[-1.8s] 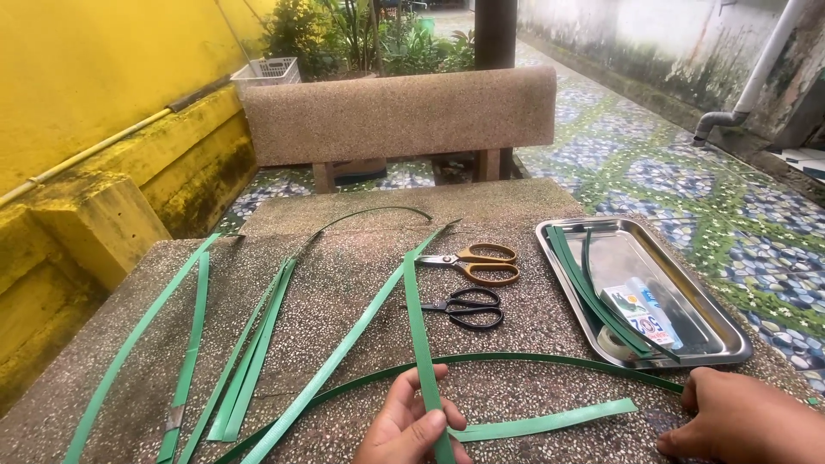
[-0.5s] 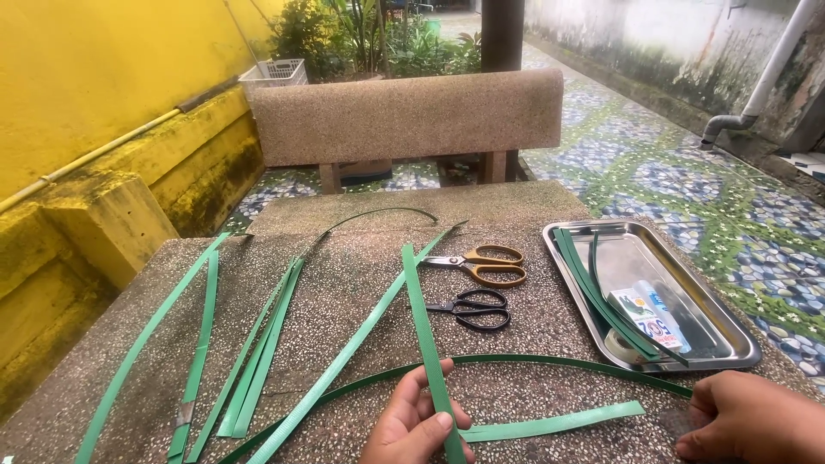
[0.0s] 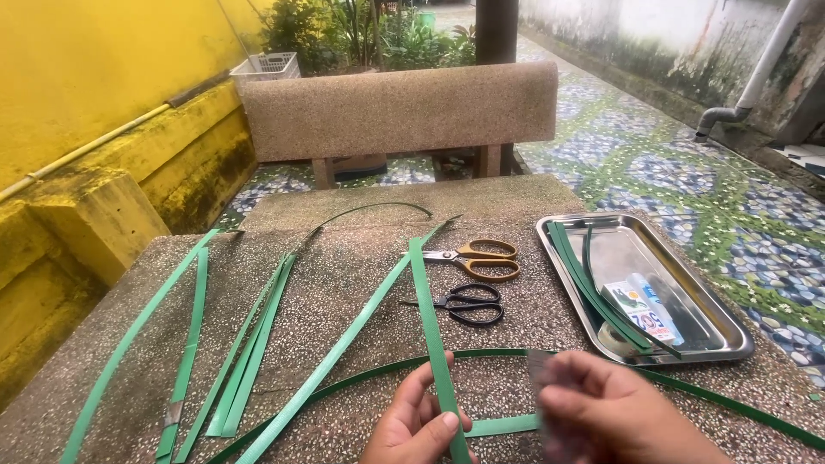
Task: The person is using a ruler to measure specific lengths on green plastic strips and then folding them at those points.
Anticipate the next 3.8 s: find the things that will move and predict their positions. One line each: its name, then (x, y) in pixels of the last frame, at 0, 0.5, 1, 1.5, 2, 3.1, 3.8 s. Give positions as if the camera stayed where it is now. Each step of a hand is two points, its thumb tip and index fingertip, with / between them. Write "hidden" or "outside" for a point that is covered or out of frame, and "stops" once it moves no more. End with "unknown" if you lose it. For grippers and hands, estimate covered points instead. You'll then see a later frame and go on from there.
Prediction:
clear plastic protractor ruler: (552, 402) (493, 411) (489, 415) (487, 418) (485, 420) (488, 424) (502, 436)
short green plastic strip: (436, 351) (452, 366) (453, 366) (451, 362) (450, 363) (454, 358) (475, 355)
left hand: (455, 413)/(447, 357) (463, 434)/(466, 369) (465, 436)/(465, 368) (465, 436)/(467, 367) (465, 436)/(467, 369) (467, 439)/(469, 366) (484, 452)/(491, 385)
right hand: (545, 400)/(539, 380) (490, 443)/(483, 423) (482, 449)/(473, 424) (481, 452)/(469, 418) (477, 454)/(462, 412) (475, 454)/(467, 415) (485, 437)/(474, 421)

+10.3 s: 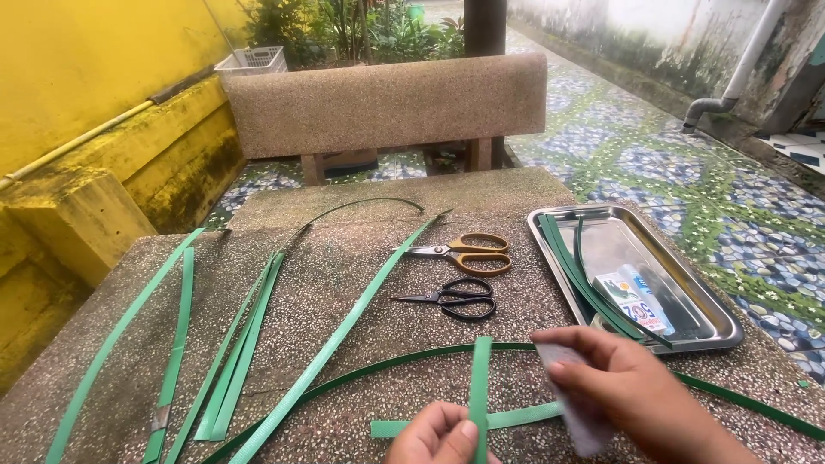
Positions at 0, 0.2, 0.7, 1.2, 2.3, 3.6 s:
clear plastic protractor ruler: (575, 402) (603, 406) (662, 413) (720, 420) stops
short green plastic strip: (477, 425) (432, 415) (426, 413) (426, 399) (490, 407) (490, 427)
left hand: (477, 424)/(483, 431) (429, 401)/(441, 398) (415, 385)/(422, 381) (411, 389)/(420, 377) (415, 417)/(410, 415) (254, 381)/(232, 386)
right hand: (549, 372)/(529, 343) (649, 389)/(625, 390) (611, 369)/(597, 366) unknown

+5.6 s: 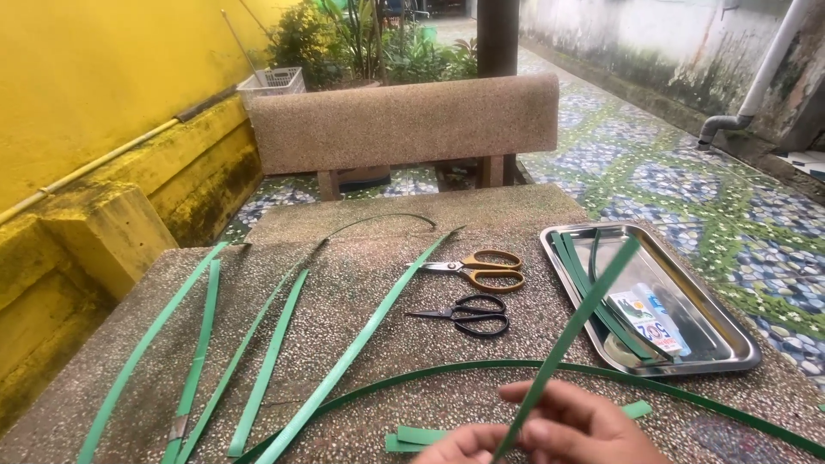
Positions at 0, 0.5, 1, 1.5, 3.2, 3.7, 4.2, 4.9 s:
short green plastic strip: (562, 345) (566, 352) (574, 370) (578, 386) (594, 367) (408, 414) (449, 423) (466, 384)
right hand: (525, 436)/(499, 401) (516, 422)/(498, 423) (555, 374)/(535, 376) (597, 342)/(577, 347) (562, 378)/(522, 405) unknown

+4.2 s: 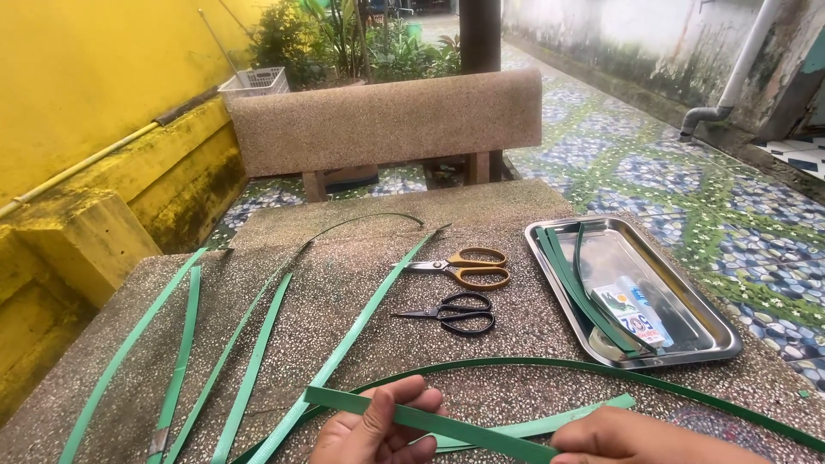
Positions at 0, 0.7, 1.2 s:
short green plastic strip: (432, 423) (450, 382) (445, 387)
left hand: (389, 391)/(420, 387) (371, 389)/(376, 374) (384, 396)/(381, 377)
right hand: (540, 459)/outside (567, 393)/(561, 387) (562, 391)/(557, 383)

